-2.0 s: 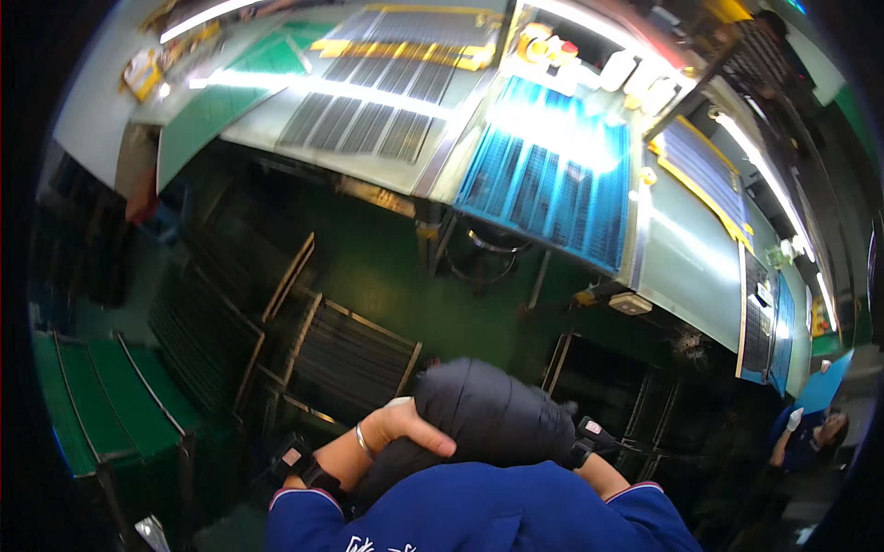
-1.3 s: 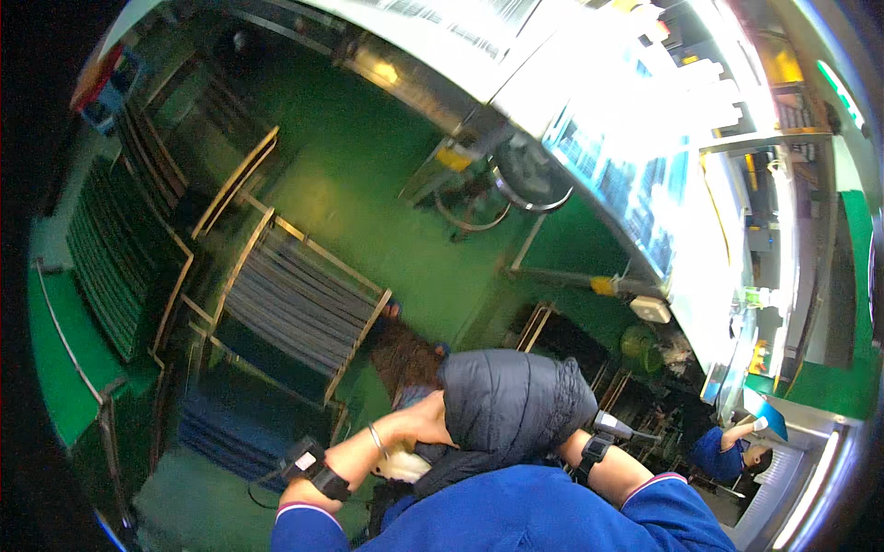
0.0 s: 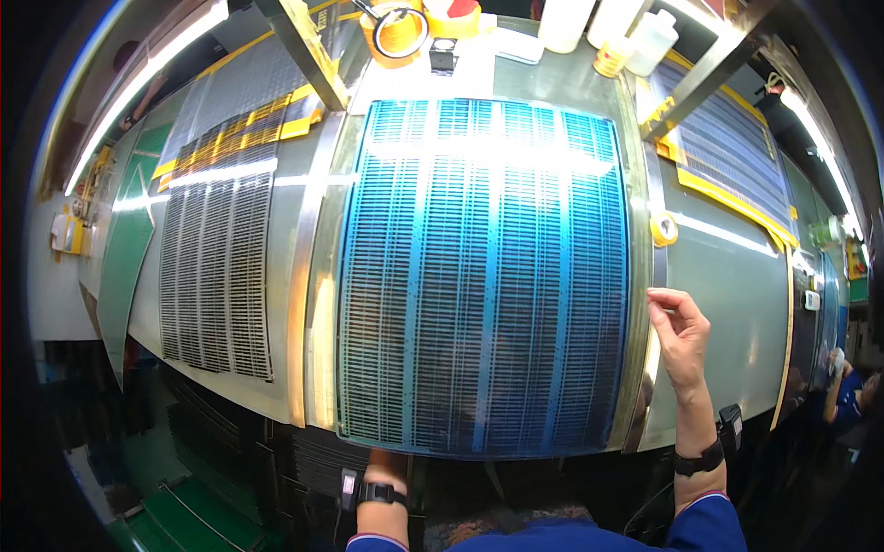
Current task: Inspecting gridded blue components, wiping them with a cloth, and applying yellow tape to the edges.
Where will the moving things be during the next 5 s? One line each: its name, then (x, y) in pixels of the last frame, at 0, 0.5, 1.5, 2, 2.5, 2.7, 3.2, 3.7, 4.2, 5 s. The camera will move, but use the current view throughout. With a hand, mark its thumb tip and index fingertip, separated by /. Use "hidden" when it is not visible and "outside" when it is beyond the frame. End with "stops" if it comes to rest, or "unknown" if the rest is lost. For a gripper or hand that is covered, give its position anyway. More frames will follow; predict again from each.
small yellowish tape roll: (664, 229) (660, 231) (592, 326) (616, 117) (612, 103) (611, 100) (614, 130) (619, 187) (635, 189) (627, 189)
blue gridded sheet: (486, 273) (486, 273) (486, 273) (489, 243) (488, 236) (491, 239) (491, 275) (490, 290) (488, 283) (487, 298)
left hand: (386, 395)/(382, 386) (299, 399)/(301, 395) (411, 286)/(379, 226) (387, 119)/(387, 107) (380, 105)/(376, 106) (380, 101)/(376, 104) (388, 134)/(378, 135) (396, 205)/(367, 157) (374, 203)/(360, 163) (382, 206)/(365, 164)
right hand: (654, 306)/(651, 294) (652, 252)/(665, 235) (579, 344)/(587, 330) (604, 134)/(608, 123) (599, 121)/(605, 114) (598, 116)/(605, 108) (605, 150)/(611, 142) (603, 210)/(612, 194) (610, 204)/(623, 200) (611, 208)/(621, 204)

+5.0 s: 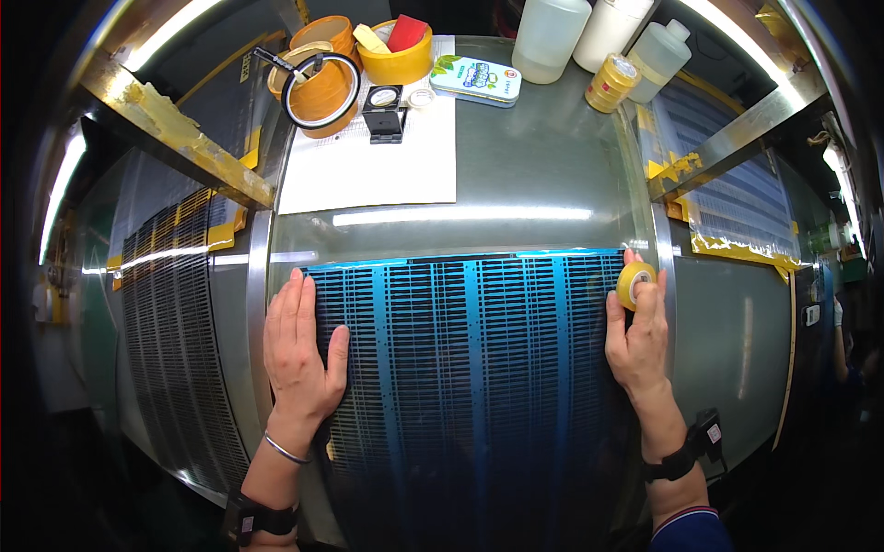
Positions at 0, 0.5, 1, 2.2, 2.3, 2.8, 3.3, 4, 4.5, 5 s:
small yellowish tape roll: (635, 284) (640, 287) (533, 305) (522, 287) (634, 268) (525, 284) (524, 380) (526, 411) (517, 397) (613, 291)
blue gridded sheet: (472, 403) (475, 384) (473, 401) stops
left hand: (336, 330)/(306, 280) (326, 326)/(298, 276) (355, 328)/(309, 269) (408, 315)/(375, 260) (348, 303)/(303, 255) (433, 319)/(382, 258) (502, 450)/(493, 371) (492, 429)/(495, 420) (482, 389)/(482, 373) (329, 308)/(297, 264)
right hand: (612, 296)/(625, 292) (615, 299)/(630, 281) (508, 325)/(533, 284) (482, 327)/(498, 275) (583, 285)/(608, 251) (489, 312)/(526, 278) (500, 435)/(512, 390) (495, 465)/(521, 420) (494, 441)/(520, 410) (591, 310)/(602, 300)

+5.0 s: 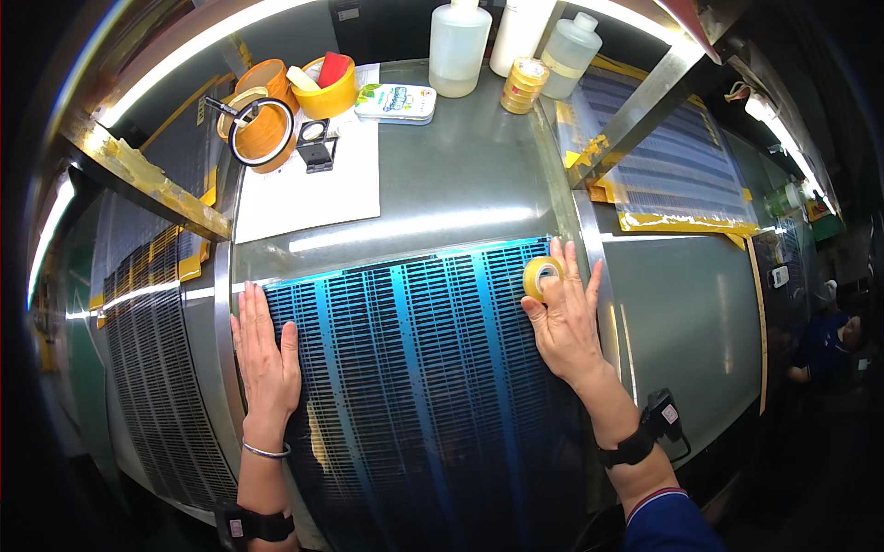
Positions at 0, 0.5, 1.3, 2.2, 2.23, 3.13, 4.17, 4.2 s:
small yellowish tape roll: (543, 279) (542, 273) (424, 360) (456, 310) (474, 292) (543, 259) (566, 252) (565, 252)
left hand: (286, 324)/(256, 287) (298, 324)/(269, 286) (407, 399)/(376, 329) (342, 321)/(348, 323) (318, 314)/(322, 316) (278, 302)/(271, 300) (256, 306)/(210, 272) (256, 306)/(210, 272)
right hand: (522, 299)/(535, 289) (523, 291)/(541, 285) (409, 401)/(414, 363) (449, 322)/(466, 317) (466, 304)/(484, 304) (511, 254)/(539, 266) (543, 250)/(568, 255) (542, 251)/(567, 255)

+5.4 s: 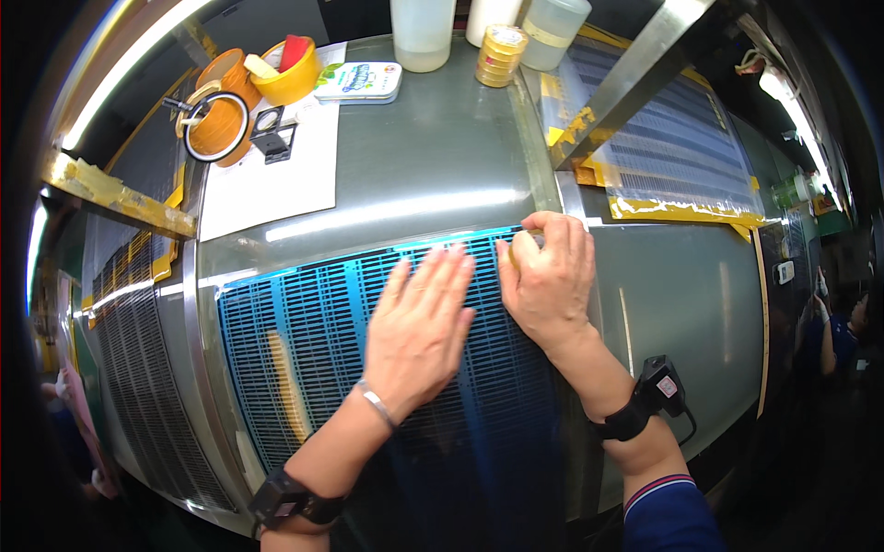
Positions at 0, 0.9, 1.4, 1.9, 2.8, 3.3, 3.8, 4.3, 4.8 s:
small yellowish tape roll: (519, 253) (524, 258) (563, 267) (398, 314) (392, 435) (522, 305) (510, 309) (524, 308) (555, 297)
left hand: (466, 310)/(468, 257) (491, 246)/(476, 246) (493, 246)/(479, 243) (343, 340)/(315, 286) (347, 436)/(350, 432) (242, 340)/(241, 343) (252, 344)/(248, 353) (242, 349)/(193, 322) (235, 348)/(187, 324)
right hand: (505, 246)/(519, 248) (510, 260)/(526, 265) (535, 287)/(560, 276) (393, 352)/(401, 323) (382, 478)/(393, 445) (483, 302)/(512, 316) (475, 307)/(505, 316) (489, 309)/(524, 314) (525, 292)/(557, 299)

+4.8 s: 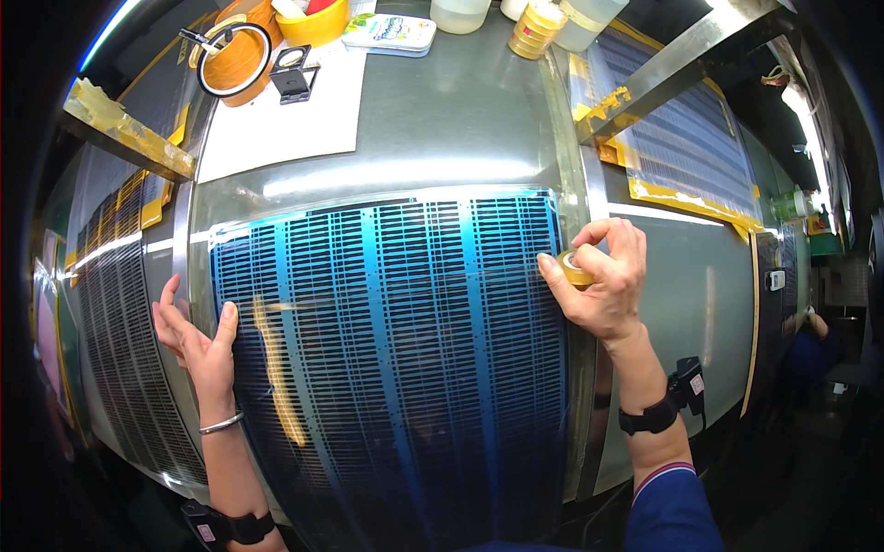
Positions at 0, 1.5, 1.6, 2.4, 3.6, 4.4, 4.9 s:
small yellowish tape roll: (575, 266) (555, 278) (555, 280) (615, 272) (546, 459) (445, 537) (445, 541)
left hand: (223, 304)/(173, 276) (523, 267)/(505, 263) (522, 263)/(503, 261) (511, 282)/(500, 270) (335, 491)/(313, 446) outside/(409, 527) outside/(412, 544)
right hand: (545, 259)/(576, 269) (537, 281)/(552, 283) (536, 281)/(551, 287) (585, 305)/(582, 289) (538, 479)/(518, 467) outside/(446, 542) outside/(448, 547)

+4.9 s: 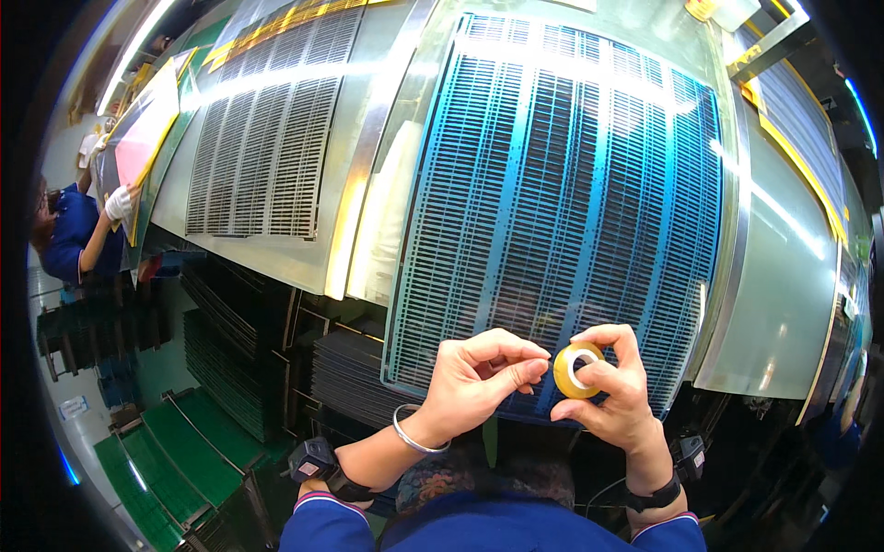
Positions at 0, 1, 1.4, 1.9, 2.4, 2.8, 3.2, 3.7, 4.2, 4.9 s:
small yellowish tape roll: (577, 370) (670, 311) (684, 312) (707, 322) (689, 327) (688, 327) (681, 325) (679, 326) (687, 329) (544, 353)
left hand: (541, 368)/(546, 354) (425, 258)/(417, 259) (398, 255)/(357, 199) (393, 247)/(346, 200) (380, 248)/(332, 204) (566, 343)/(564, 279) (611, 341)/(621, 291) (667, 308)/(655, 298) (664, 305)/(655, 298) (508, 345)/(508, 279)
right hand: (543, 419)/(575, 383) (643, 298)/(663, 319) (665, 306)/(678, 314) (687, 309)/(703, 324) (681, 310)/(686, 326) (679, 310)/(685, 322) (675, 310)/(682, 323) (673, 328)/(682, 330) (676, 338)/(681, 340) (524, 384)/(539, 357)

